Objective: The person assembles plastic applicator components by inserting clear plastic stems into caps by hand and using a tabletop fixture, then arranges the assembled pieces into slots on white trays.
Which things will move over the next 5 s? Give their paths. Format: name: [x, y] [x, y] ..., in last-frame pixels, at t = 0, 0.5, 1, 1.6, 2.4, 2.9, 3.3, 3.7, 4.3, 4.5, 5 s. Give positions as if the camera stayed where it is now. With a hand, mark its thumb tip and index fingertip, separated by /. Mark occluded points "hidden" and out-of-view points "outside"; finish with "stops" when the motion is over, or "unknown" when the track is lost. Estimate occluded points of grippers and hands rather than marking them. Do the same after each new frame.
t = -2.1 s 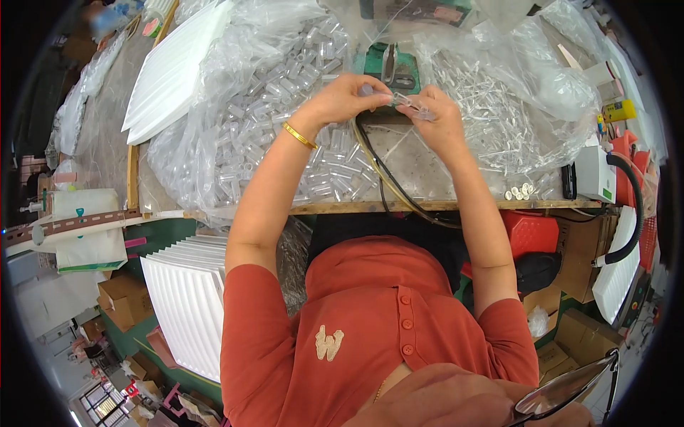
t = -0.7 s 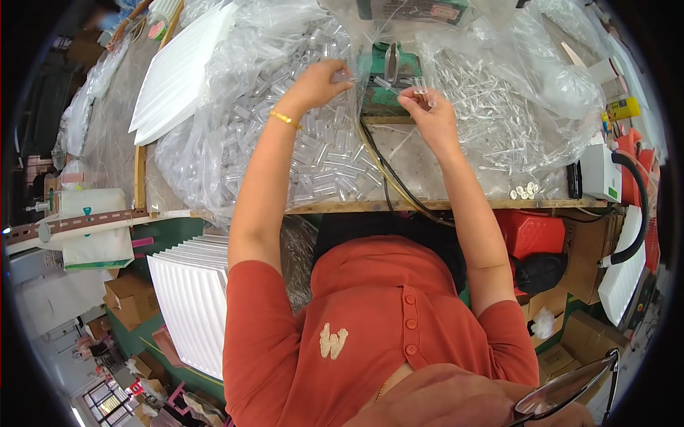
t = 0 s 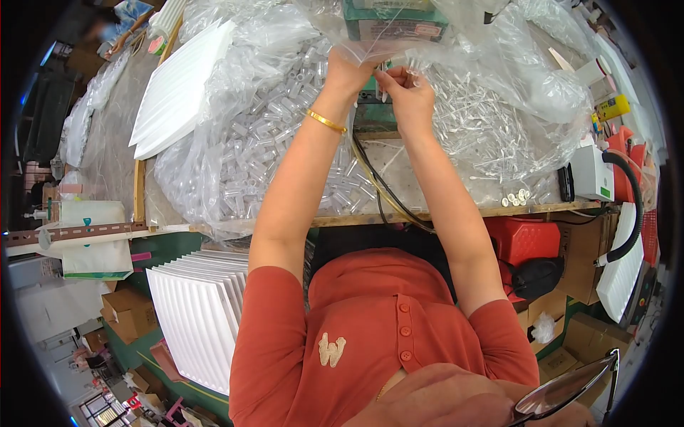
bunch of clear capped applicators: [363, 62] [357, 57] [330, 90] [307, 120] [356, 73] [356, 55] [345, 84] [332, 101] [363, 61] [361, 55] [369, 67]
bunch of clear applicator stems: [410, 78] [420, 98] [385, 129] [394, 124] [409, 98] [427, 98] [410, 119] [370, 132] [385, 80] hidden hidden
left hand: [388, 51]/[382, 45] [395, 62]/[387, 48] [312, 119]/[308, 112] [305, 131]/[309, 119] [384, 73]/[374, 69] [394, 64]/[384, 48] [347, 96]/[338, 82] [347, 102]/[340, 100] [381, 52]/[370, 42] [386, 63]/[373, 54] [383, 88]/[369, 74]
right hand: [377, 73]/[386, 74] [414, 90]/[406, 83] [378, 128]/[374, 126] [387, 130]/[387, 128] [385, 91]/[392, 90] [422, 85]/[413, 88] [405, 121]/[400, 114] [376, 142]/[373, 137] [381, 71]/[390, 74] [390, 80]/[401, 83] [443, 105]/[445, 108]

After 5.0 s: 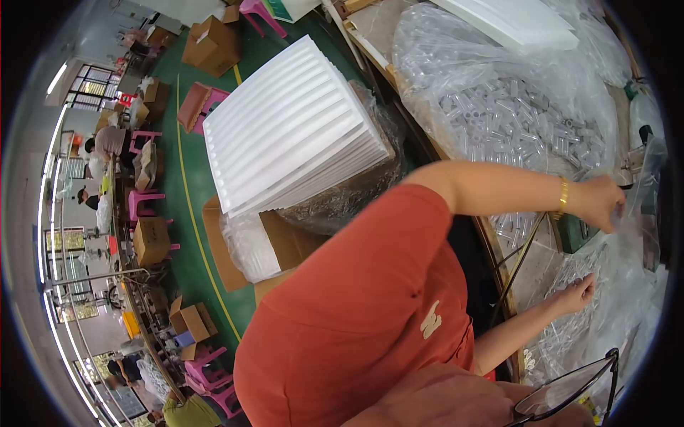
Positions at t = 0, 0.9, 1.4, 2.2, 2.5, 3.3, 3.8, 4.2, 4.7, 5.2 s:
bunch of clear capped applicators: [618, 217] [317, 71] [322, 84] stops
left hand: [608, 234]/[612, 217] [323, 83]/[321, 73] [391, 96]/[367, 63] [530, 275]/[545, 266] [531, 274]/[542, 266] [530, 276]/[538, 266] [531, 275]/[537, 267] [537, 282]/[544, 277] [538, 311]/[547, 308] [594, 275]/[579, 280]
right hand: [593, 275]/[590, 277] [588, 263]/[585, 266] [589, 271]/[591, 264] [587, 325]/[592, 326] [594, 284]/[601, 295] [567, 312]/[595, 284] [583, 299]/[589, 297] [596, 307]/[601, 310] [597, 299]/[597, 303] [609, 311]/[607, 310]

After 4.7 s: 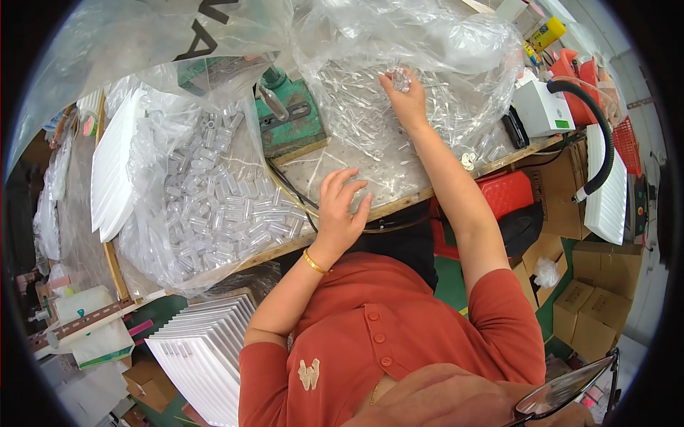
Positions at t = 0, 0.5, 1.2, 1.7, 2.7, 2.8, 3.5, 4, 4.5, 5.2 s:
bunch of clear applicator stems: [400, 80] [406, 71] [390, 109] [391, 117] [458, 57] [439, 81] [393, 118] [371, 135] [367, 128] [358, 115]
left hand: [368, 198]/[365, 186] [335, 106]/[354, 115] [368, 87]/[396, 105] [402, 135]/[409, 133] [392, 143]/[388, 147] [390, 141]/[387, 144] [395, 145]/[392, 152] [376, 163]/[374, 156] [357, 87]/[373, 106] [328, 101]/[355, 96]
right hand: [380, 81]/[389, 76] [388, 65]/[390, 65] [384, 85]/[378, 92] [377, 110]/[373, 113] [453, 51]/[441, 52] [424, 74]/[416, 76] [403, 78]/[391, 86] [386, 136]/[373, 117] [384, 123]/[379, 115] [345, 102]/[346, 91]

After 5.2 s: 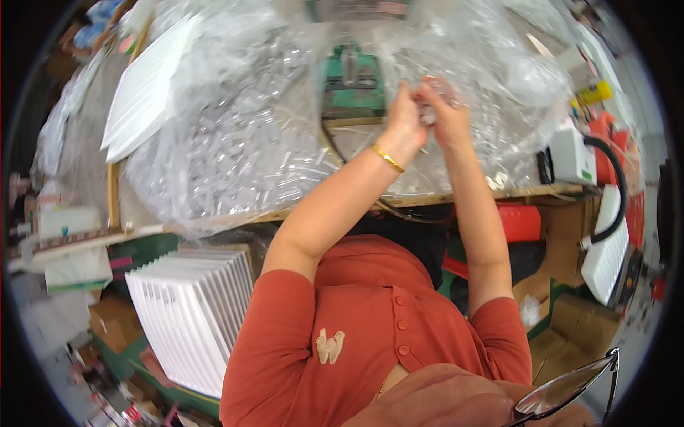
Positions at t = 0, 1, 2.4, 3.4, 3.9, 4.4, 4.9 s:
bunch of clear applicator stems: [430, 105] [386, 99] [400, 98] [382, 105] [371, 77] [395, 93] [405, 103]
bunch of clear capped applicators: hidden [316, 93] [331, 43] [314, 80] [333, 41] [325, 39] [317, 57]
left hand: [404, 82]/[430, 86] [314, 100]/[314, 93] [357, 44]/[349, 34] [335, 76]/[332, 85] [354, 35]/[348, 33] [356, 48]/[348, 36] [283, 80]/[286, 77]
right hand: [425, 88]/[425, 79] [367, 110]/[372, 104] [389, 88]/[383, 85] [361, 116]/[368, 113] [347, 62]/[355, 65] [396, 76]/[390, 77] [382, 97]/[380, 92]

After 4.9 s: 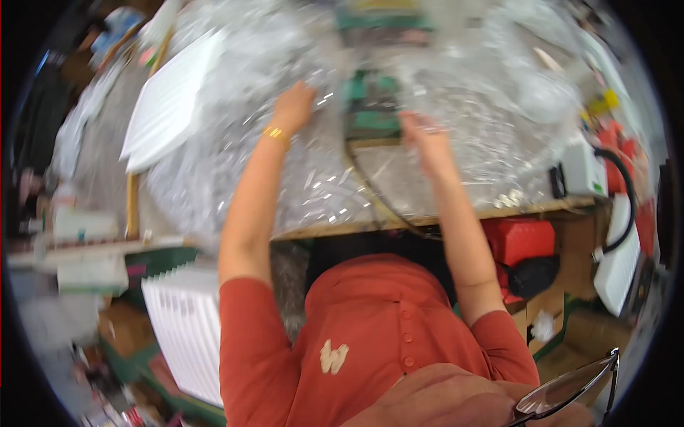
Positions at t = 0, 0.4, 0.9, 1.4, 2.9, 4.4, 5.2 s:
bunch of clear applicator stems: [425, 126] [400, 126] [411, 119] [394, 92] [404, 134] [439, 130] [399, 131]
bunch of clear capped applicators: [342, 80] [337, 93] [364, 88] [356, 65] [346, 105] [319, 87] [344, 108]
left hand: [307, 100]/[310, 98] [355, 89]/[349, 91] [388, 87]/[376, 85] [382, 64]/[375, 57] [361, 97]/[354, 93] [322, 82]/[316, 77] [364, 98]/[348, 89]
right hand: [404, 120]/[402, 115] [381, 132]/[383, 134] [388, 111]/[393, 112] [376, 81]/[377, 90] [383, 139]/[386, 138] [428, 116]/[424, 114] [375, 133]/[380, 127]

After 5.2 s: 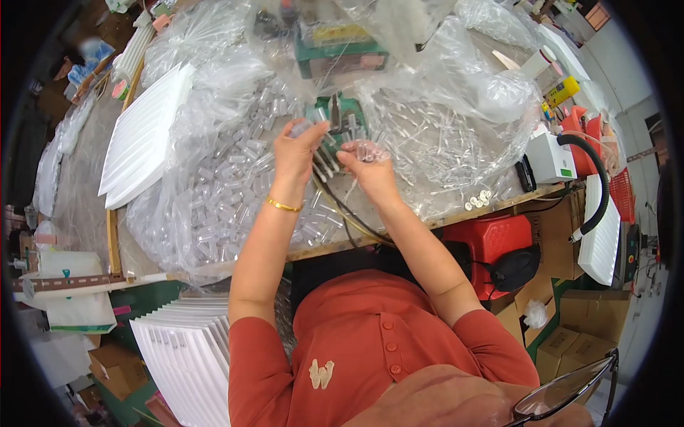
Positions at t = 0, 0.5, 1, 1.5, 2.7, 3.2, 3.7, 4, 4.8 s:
bunch of clear applicator stems: [363, 151] [363, 133] [357, 116] [409, 142] [394, 157] [395, 157] [394, 157] [393, 159] [409, 164]
bunch of clear capped applicators: [310, 135] [320, 111] [315, 93] [319, 97] [166, 383] [176, 379] [181, 384] stops
left hand: [328, 123]/[312, 115] [344, 113]/[326, 105] [338, 99]/[325, 88] [334, 106]/[318, 102] [159, 387]/[163, 392] [172, 392]/[166, 391] [184, 387]/[177, 386] [175, 400]/[169, 399] outside/[298, 414]
right hand: [341, 154]/[345, 149] [344, 126]/[348, 120] [335, 108]/[339, 113] [404, 129]/[403, 127] [393, 130]/[390, 133] [392, 130]/[390, 133] [390, 130]/[388, 132] [388, 131]/[387, 134] [400, 146]/[400, 153]

